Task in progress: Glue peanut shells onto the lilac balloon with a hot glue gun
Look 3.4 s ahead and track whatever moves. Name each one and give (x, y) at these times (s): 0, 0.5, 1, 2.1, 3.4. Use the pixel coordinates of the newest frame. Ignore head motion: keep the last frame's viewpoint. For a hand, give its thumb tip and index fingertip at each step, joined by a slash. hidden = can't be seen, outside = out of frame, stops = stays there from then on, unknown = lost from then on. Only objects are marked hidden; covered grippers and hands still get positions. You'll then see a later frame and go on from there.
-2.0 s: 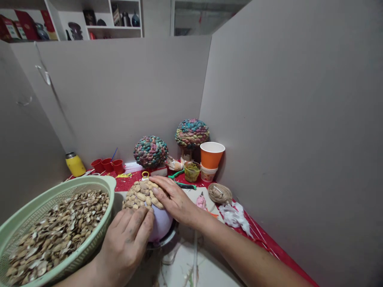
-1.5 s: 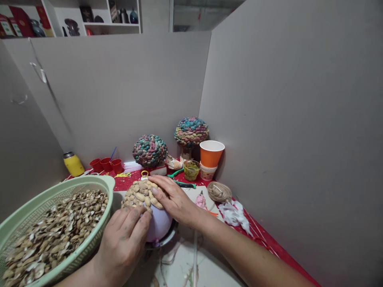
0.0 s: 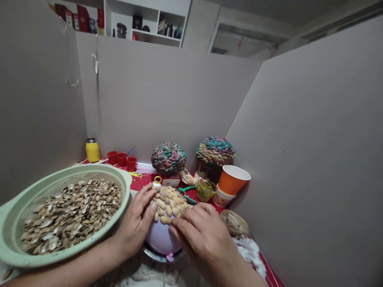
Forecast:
right hand: (175, 222)/(171, 225) (172, 222)/(170, 227) (170, 224)/(167, 225) (172, 225)/(169, 230) (170, 227)/(163, 223)

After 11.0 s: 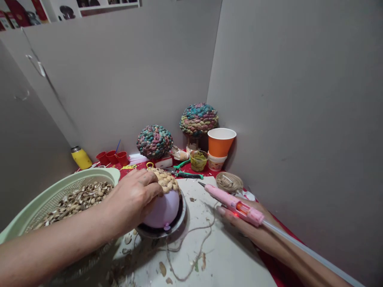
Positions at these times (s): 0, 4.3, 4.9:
left hand: (160, 193)/(162, 199) (155, 199)/(159, 197) (157, 195)/(155, 192)

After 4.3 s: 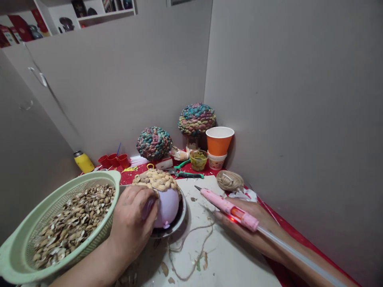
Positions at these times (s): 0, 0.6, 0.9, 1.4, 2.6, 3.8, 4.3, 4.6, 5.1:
pink hot glue gun: hidden hidden (227, 210) (227, 211) hidden (220, 250) (213, 242) (211, 243) (223, 242)
peanut shell half: hidden (157, 192) (156, 191) (156, 191) (181, 258) (191, 258) (188, 250) (189, 250) (184, 250)
left hand: (154, 200)/(157, 197) (155, 195)/(154, 193) (155, 194)/(152, 194) (155, 193)/(151, 195) (181, 260)/(181, 267) (191, 264)/(185, 250) (188, 258)/(182, 247) (188, 259)/(183, 249) (186, 256)/(182, 244)

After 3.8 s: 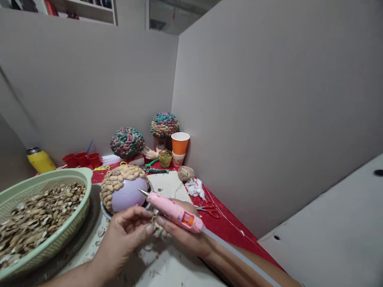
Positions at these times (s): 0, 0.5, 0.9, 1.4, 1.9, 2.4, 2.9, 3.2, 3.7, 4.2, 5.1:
pink hot glue gun: (174, 211) (171, 210) (169, 212) (176, 205) (173, 210) (172, 210) (171, 224) (166, 232) stops
peanut shell half: (156, 222) (154, 219) (154, 219) (151, 216) (153, 219) (156, 221) (130, 209) stops
left hand: (155, 225)/(151, 219) (153, 223)/(150, 218) (153, 224)/(150, 219) (152, 218)/(149, 213) (153, 221)/(149, 216) (155, 225)/(153, 218) (127, 211)/(119, 204) (127, 214)/(121, 207) (127, 215)/(122, 206) (128, 216)/(123, 207) (127, 219)/(120, 208)
right hand: (155, 218)/(154, 218) (156, 215)/(161, 222) (157, 219)/(159, 224) (160, 213)/(152, 208) (156, 218)/(157, 218) (154, 217)/(154, 215) (158, 234)/(167, 234) (154, 241)/(164, 238) (150, 239)/(162, 237) (150, 239)/(162, 236) (150, 234)/(165, 236)

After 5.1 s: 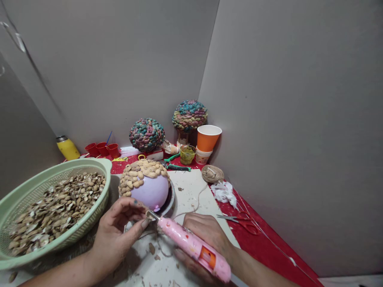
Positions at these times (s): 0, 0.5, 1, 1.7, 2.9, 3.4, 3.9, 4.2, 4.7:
left hand: (147, 222)/(140, 209) (145, 219)/(139, 209) (144, 218)/(139, 209) (142, 216)/(138, 208) (141, 215)/(136, 208) (140, 215)/(136, 208) (141, 214)/(136, 207) (140, 214)/(136, 207) (144, 219)/(139, 208)

